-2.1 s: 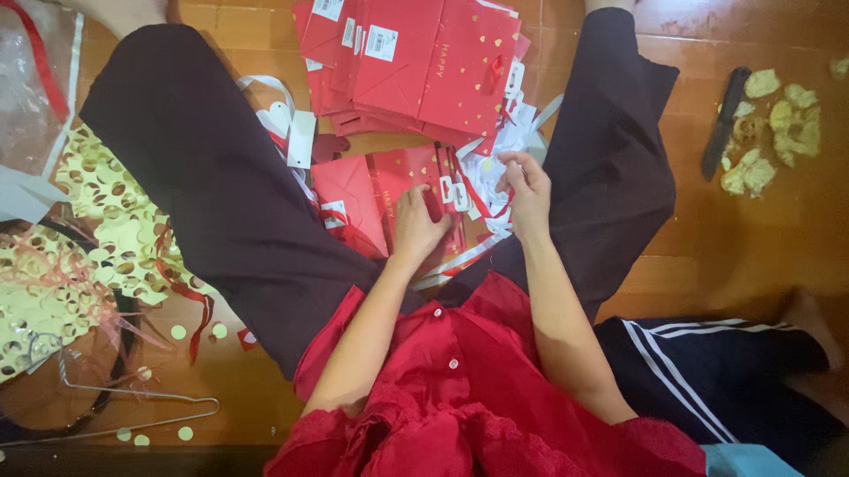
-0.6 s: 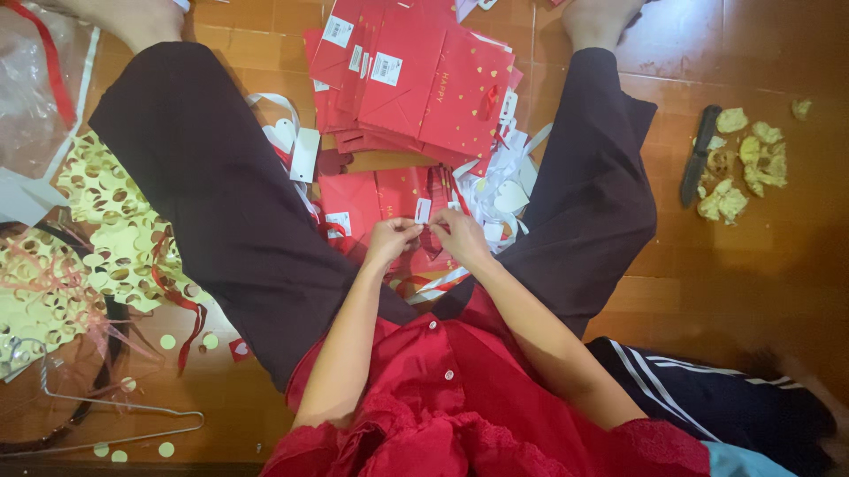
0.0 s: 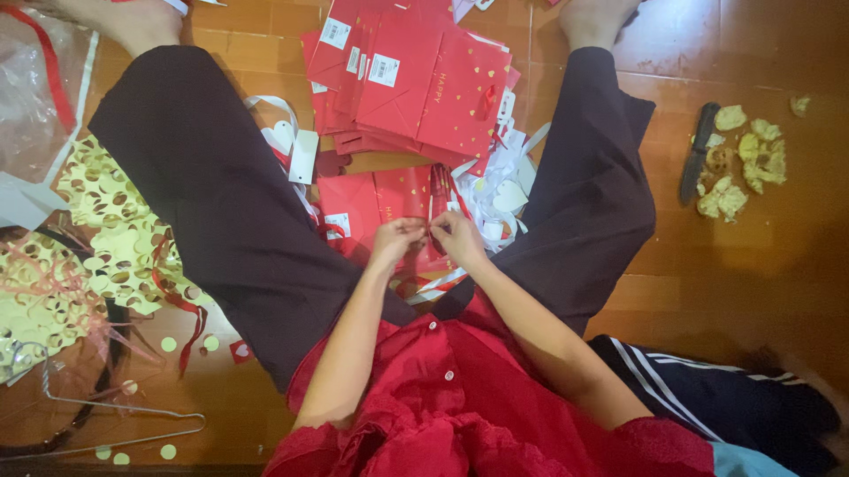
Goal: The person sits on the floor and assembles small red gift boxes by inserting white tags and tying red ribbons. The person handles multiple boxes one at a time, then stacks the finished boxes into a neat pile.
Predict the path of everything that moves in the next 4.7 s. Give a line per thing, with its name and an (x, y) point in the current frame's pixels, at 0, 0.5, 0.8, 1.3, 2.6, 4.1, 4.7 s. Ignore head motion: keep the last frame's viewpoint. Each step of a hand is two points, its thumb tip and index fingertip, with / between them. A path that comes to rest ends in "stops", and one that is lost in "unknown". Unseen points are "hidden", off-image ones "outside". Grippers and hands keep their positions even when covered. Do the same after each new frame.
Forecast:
red ribbon: (454, 196) (446, 194) (411, 207) (384, 202) (400, 231) (427, 209) (435, 214)
left hand: (426, 225)/(427, 220) (429, 223)/(426, 225) (381, 196)/(381, 194) (328, 187)/(334, 178) (407, 186)/(406, 179) (428, 200)/(425, 197) (434, 194)/(430, 197)
right hand: (433, 227)/(435, 223) (431, 216)/(440, 216) (437, 214)/(441, 213) (437, 214)/(442, 214) (447, 204)/(456, 182) (447, 200)/(435, 185) (446, 198)/(446, 193)

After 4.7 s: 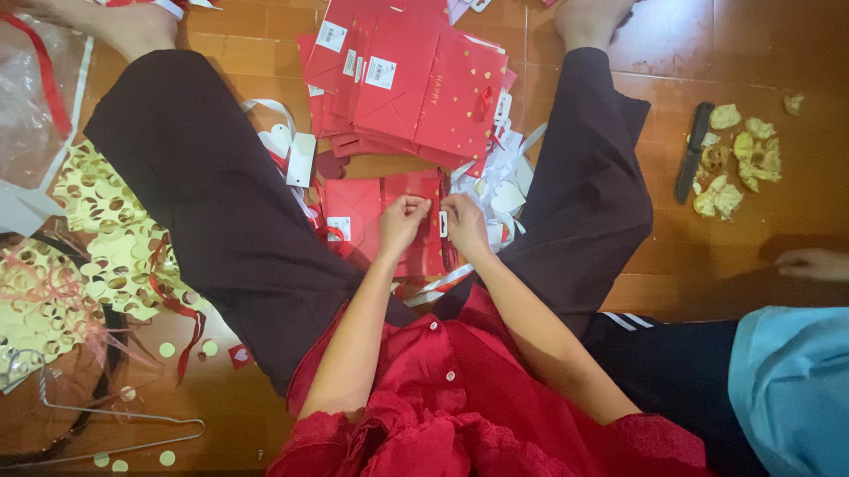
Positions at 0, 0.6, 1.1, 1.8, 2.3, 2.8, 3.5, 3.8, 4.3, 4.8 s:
red paper gift bag with gold hearts: (379, 221) (381, 224) (376, 221) (373, 215) (372, 210) (379, 215) (447, 91) stops
red ribbon: (432, 215) (458, 190) (447, 215) (430, 219) (430, 213) (429, 214) (498, 119) stops
left hand: (431, 195)/(427, 198) (446, 221)/(426, 197) (429, 229)/(416, 212) (428, 226)/(419, 193) (421, 226)/(410, 192) (410, 217)/(407, 195) (435, 231)/(438, 225) (455, 242)/(434, 211) (451, 241)/(425, 200) (400, 215)/(391, 193)
right hand: (443, 199)/(443, 194) (502, 173)/(496, 170) (477, 180)/(473, 179) (433, 230)/(425, 197) (450, 216)/(451, 199) (434, 240)/(439, 203) (520, 168)/(550, 145) (476, 196)/(477, 188) (463, 205)/(460, 195) (441, 217)/(436, 208)

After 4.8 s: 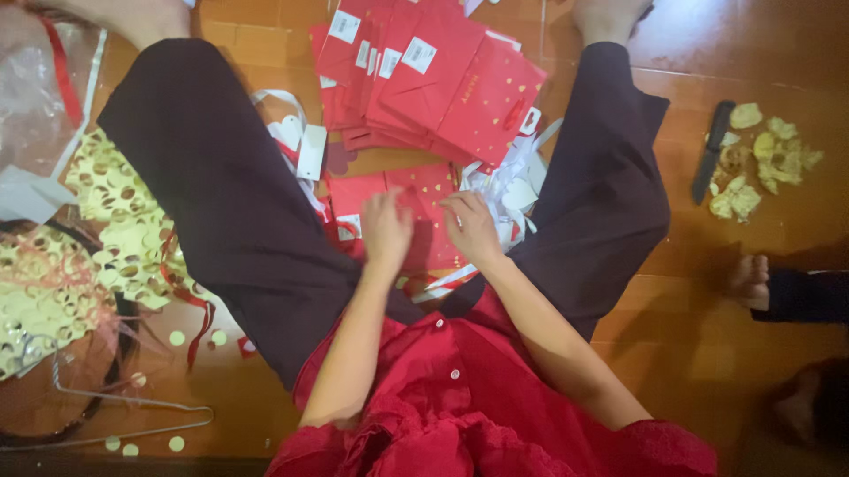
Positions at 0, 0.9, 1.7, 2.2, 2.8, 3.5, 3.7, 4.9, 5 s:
red ribbon: hidden hidden (432, 215) (421, 213) (439, 208) (454, 202) (454, 205) (496, 217) (498, 216)
left hand: (408, 210)/(400, 187) (370, 205)/(374, 194) (430, 215)/(429, 209) (384, 201)/(377, 188) (427, 185)/(410, 167) (445, 211)/(441, 208) (445, 213)/(440, 212) (433, 223)/(431, 226) (431, 225)/(432, 225)
right hand: (449, 212)/(445, 204) (417, 211)/(407, 194) (444, 223)/(439, 220) (469, 199)/(461, 202) (457, 203)/(454, 195) (471, 190)/(463, 186) (473, 189)/(465, 186) (445, 228)/(445, 225) (443, 230)/(445, 228)

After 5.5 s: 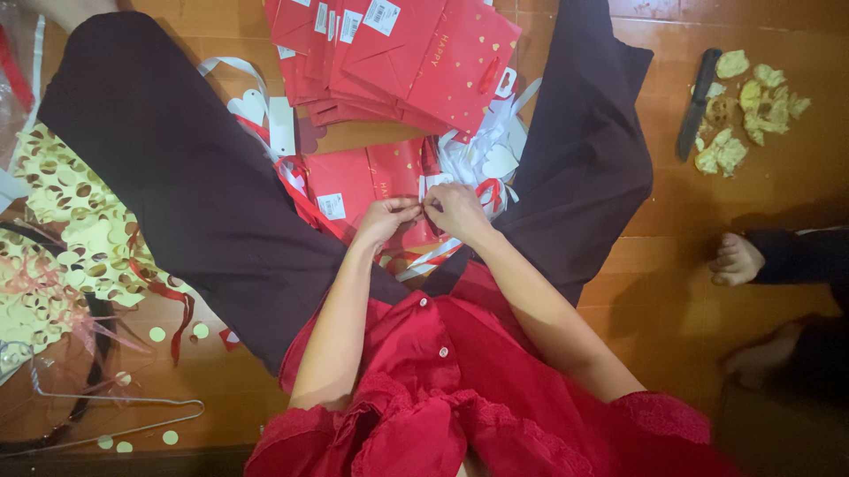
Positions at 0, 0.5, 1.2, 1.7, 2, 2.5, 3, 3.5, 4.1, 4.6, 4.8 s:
red ribbon: (486, 189) (432, 207) (396, 184) (404, 202) (401, 198) (421, 198) (418, 191) (417, 183) (422, 191) (427, 179) (444, 163)
left hand: (419, 205)/(424, 200) (422, 204)/(421, 206) (348, 152)/(355, 146) (380, 154)/(383, 143) (381, 146)/(383, 136) (422, 172)/(419, 172) (418, 169)/(417, 171) (416, 167)/(414, 170) (423, 173)/(422, 174) (423, 178)/(414, 182) (413, 176)/(407, 183)
right hand: (430, 208)/(432, 205) (429, 188)/(433, 169) (441, 187)/(443, 166) (443, 178)/(446, 161) (444, 179)/(444, 165) (441, 179)/(439, 163) (438, 180)/(431, 162) (445, 172)/(426, 164) (420, 178)/(415, 174) (436, 181)/(435, 177) (470, 153)/(466, 152)

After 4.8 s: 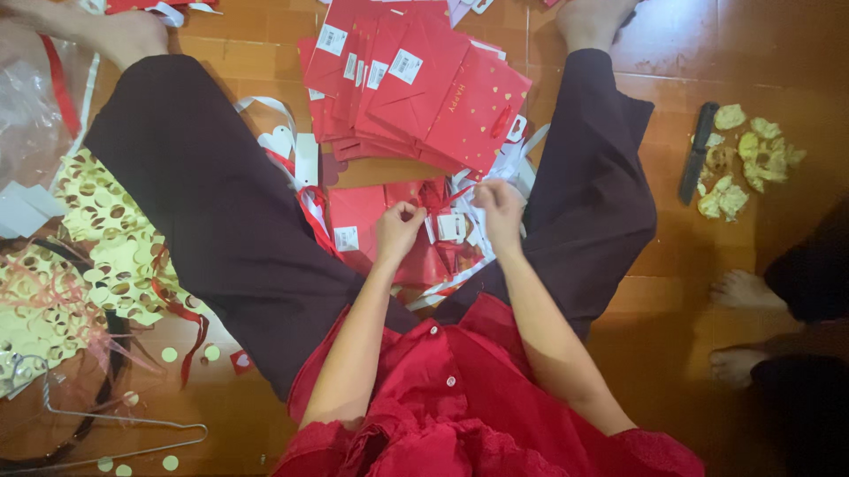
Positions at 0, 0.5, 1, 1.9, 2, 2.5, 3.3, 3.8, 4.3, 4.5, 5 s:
red paper gift bag with gold hearts: (382, 232) (375, 228) (374, 228) (380, 226) (381, 225) (403, 220) (431, 81) stops
red ribbon: (454, 197) (434, 223) (421, 214) (414, 208) (411, 207) (411, 205) (489, 98) stops
red ribbon: hidden hidden hidden hidden hidden hidden hidden hidden (375, 183) (423, 196) (483, 203)
left hand: (423, 208)/(417, 215) (418, 202)/(410, 215) (415, 211)/(406, 224) (409, 209)/(397, 222) (410, 212)/(398, 223) (404, 197)/(393, 208) (389, 211)/(380, 196) (346, 204)/(323, 179) (372, 187)/(372, 178) (411, 201)/(418, 200) (431, 229)/(439, 222)
right hand: (479, 189)/(475, 187) (447, 231)/(442, 230) (442, 247)/(429, 204) (443, 239)/(429, 204) (437, 236)/(423, 215) (440, 258)/(468, 189) (461, 192)/(483, 150) (429, 235)/(428, 210) (432, 227)/(428, 214) (444, 212)/(437, 198) (541, 173)/(533, 166)

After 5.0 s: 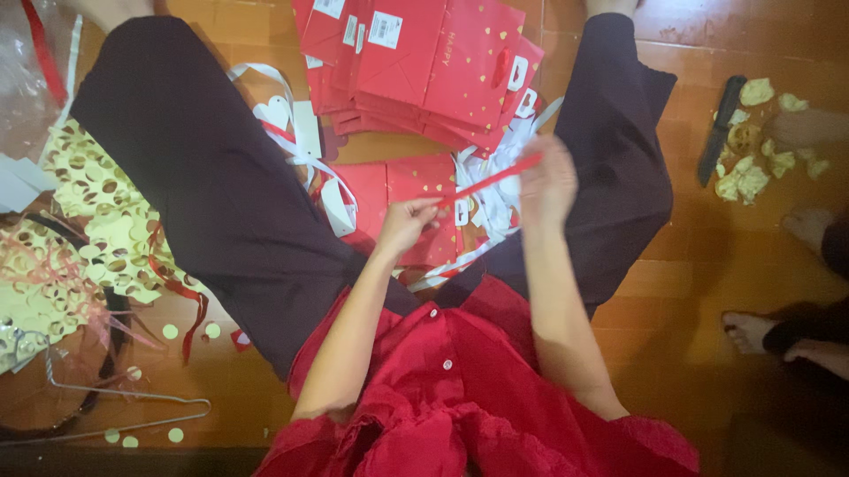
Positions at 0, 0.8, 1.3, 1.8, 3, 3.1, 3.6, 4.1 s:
red paper gift bag with gold hearts: (391, 209) (380, 204) (380, 196) (378, 194) (393, 203) stops
red ribbon: (488, 180) (501, 176) (501, 171) (499, 171) (399, 177) (400, 176) (403, 177) (420, 215)
left hand: (435, 206)/(443, 200) (428, 211)/(419, 208) (425, 216)/(426, 208) (430, 213)/(431, 204) (344, 159)/(350, 156) (343, 157)/(348, 153) (357, 151)/(362, 150) (421, 175)/(419, 171)
right hand: (550, 149)/(542, 142) (455, 193)/(452, 187) (440, 209)/(441, 207) (441, 208)/(441, 209) (450, 204)/(441, 186) (449, 202)/(440, 190) (434, 202)/(442, 201) (441, 195)/(447, 175)

